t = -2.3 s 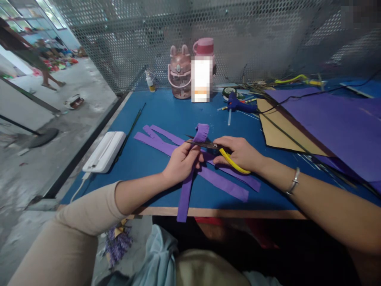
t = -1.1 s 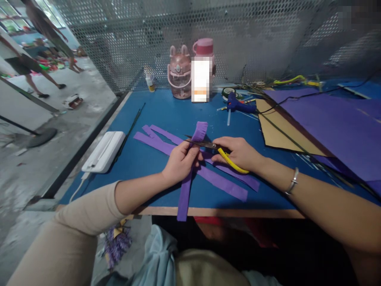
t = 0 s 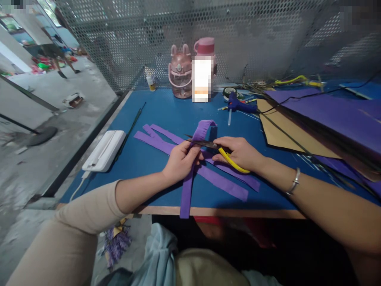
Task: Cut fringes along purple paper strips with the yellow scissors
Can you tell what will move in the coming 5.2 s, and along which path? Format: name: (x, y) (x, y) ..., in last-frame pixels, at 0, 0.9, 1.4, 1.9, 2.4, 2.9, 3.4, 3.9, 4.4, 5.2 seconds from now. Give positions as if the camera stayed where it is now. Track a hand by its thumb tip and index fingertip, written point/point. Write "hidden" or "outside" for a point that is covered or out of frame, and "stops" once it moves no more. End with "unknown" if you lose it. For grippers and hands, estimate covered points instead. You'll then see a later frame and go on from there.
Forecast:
fringed purple paper strip: (192, 160) (193, 160) (193, 159) (193, 157) (193, 157) (193, 156) (194, 155) (194, 155) (193, 151) (195, 150)
right hand: (211, 160)/(210, 148) (212, 165)/(211, 148) (212, 160)/(211, 148) (211, 169)/(209, 145) (212, 160)/(211, 147) (211, 169)/(210, 144) (216, 172)/(213, 148) (213, 164)/(212, 149) (215, 172)/(211, 146) (213, 158)/(213, 145)

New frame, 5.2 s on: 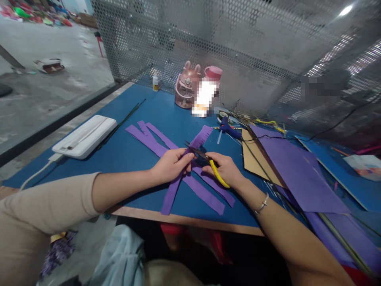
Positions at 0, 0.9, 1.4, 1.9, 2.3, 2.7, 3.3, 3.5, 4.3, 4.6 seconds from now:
right hand: (200, 169)/(202, 158) (200, 174)/(200, 160) (199, 183)/(200, 157) (199, 172)/(200, 160) (201, 175)/(203, 156) (202, 179)/(203, 157) (201, 169)/(202, 157) (201, 178)/(202, 156) (202, 186)/(201, 158) (202, 182)/(200, 159)

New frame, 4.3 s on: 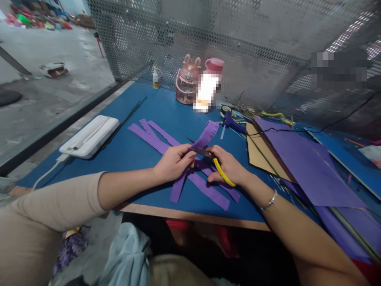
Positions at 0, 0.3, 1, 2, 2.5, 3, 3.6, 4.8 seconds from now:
right hand: (206, 183)/(204, 154) (206, 178)/(203, 156) (204, 179)/(205, 154) (208, 184)/(203, 157) (204, 169)/(205, 158) (203, 179)/(203, 155) (204, 168)/(204, 157) (205, 170)/(204, 158)

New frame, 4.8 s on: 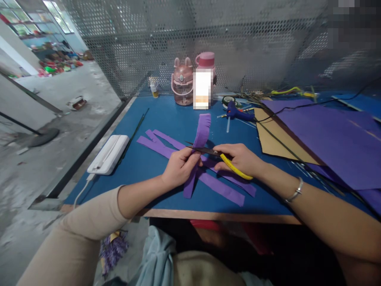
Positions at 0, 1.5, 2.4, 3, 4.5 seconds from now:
right hand: (213, 169)/(211, 156) (211, 177)/(209, 152) (211, 170)/(210, 150) (212, 177)/(209, 155) (212, 165)/(212, 155)

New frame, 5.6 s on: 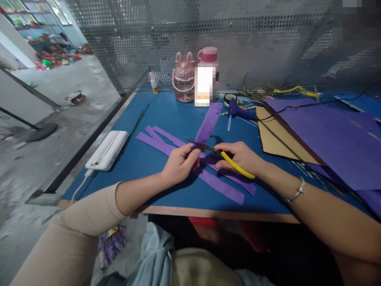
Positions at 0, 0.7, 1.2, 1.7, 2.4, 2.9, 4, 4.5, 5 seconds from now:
yellow-handled scissors: (222, 153) (220, 153) (220, 153) (221, 154) (216, 144) (216, 146) (217, 149) stops
fringed purple paper strip: (201, 137) (201, 136) (202, 136) (201, 130) (200, 121) (202, 119) (206, 120) (198, 113) (204, 117)
left hand: (200, 149)/(201, 157) (201, 148)/(200, 163) (200, 150)/(200, 162) (199, 147)/(200, 158) (194, 143)/(198, 154) (194, 143)/(196, 153) (195, 143)/(196, 153) (193, 140)/(194, 150) (195, 144)/(196, 155)
right hand: (212, 167)/(211, 156) (212, 177)/(209, 151) (211, 169)/(211, 154) (214, 178)/(210, 150) (207, 164)/(205, 145) (207, 161)/(207, 148) (205, 164)/(208, 149) (204, 168)/(206, 144) (205, 163)/(207, 150)

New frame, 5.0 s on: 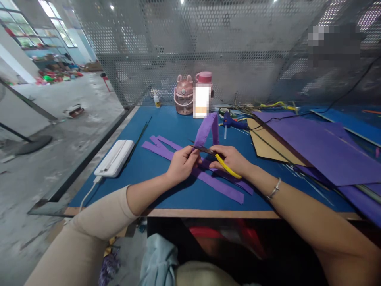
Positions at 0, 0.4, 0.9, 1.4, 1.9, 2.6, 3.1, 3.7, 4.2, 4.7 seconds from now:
fringed purple paper strip: (205, 126) (203, 123) (206, 125) (202, 123) (199, 126) (192, 132) (197, 126) (193, 130) (202, 125) (196, 128)
left hand: (198, 149)/(199, 160) (197, 147)/(200, 151) (199, 149)/(199, 159) (199, 149)/(201, 155) (199, 148)/(198, 159) (197, 147)/(199, 154) (198, 149)/(198, 159) (197, 146)/(200, 151) stops
right hand: (207, 167)/(208, 155) (208, 165)/(208, 151) (210, 174)/(207, 155) (208, 165)/(208, 156) (209, 173)/(206, 154) (208, 171)/(207, 152) (209, 168)/(208, 157) (209, 172)/(207, 152) (208, 166)/(208, 156) (207, 167)/(207, 153)

